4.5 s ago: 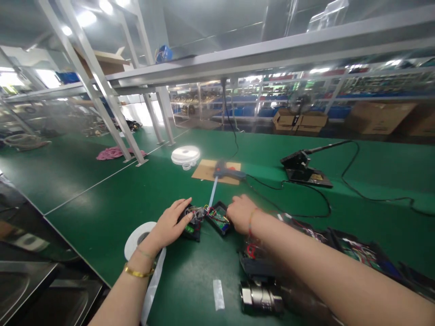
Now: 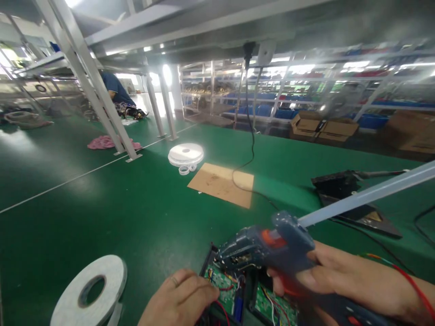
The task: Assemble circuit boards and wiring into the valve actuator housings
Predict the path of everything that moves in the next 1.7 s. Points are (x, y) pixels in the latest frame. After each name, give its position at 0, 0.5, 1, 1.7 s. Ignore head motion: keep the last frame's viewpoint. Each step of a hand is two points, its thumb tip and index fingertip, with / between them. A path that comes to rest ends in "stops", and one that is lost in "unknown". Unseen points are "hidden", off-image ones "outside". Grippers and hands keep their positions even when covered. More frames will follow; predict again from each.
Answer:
blue hot glue gun: (279, 254) (267, 256) stops
right hand: (298, 279)/(274, 274) (276, 278)/(272, 283) (273, 275)/(275, 289) (275, 272)/(265, 284)

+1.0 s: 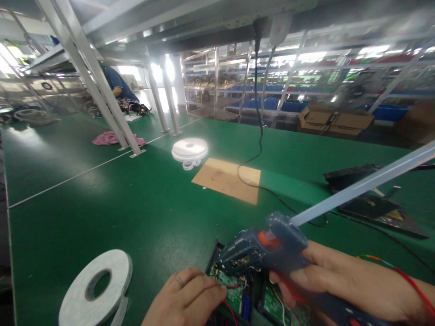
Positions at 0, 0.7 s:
right hand: (285, 277)/(286, 290) (288, 275)/(275, 285)

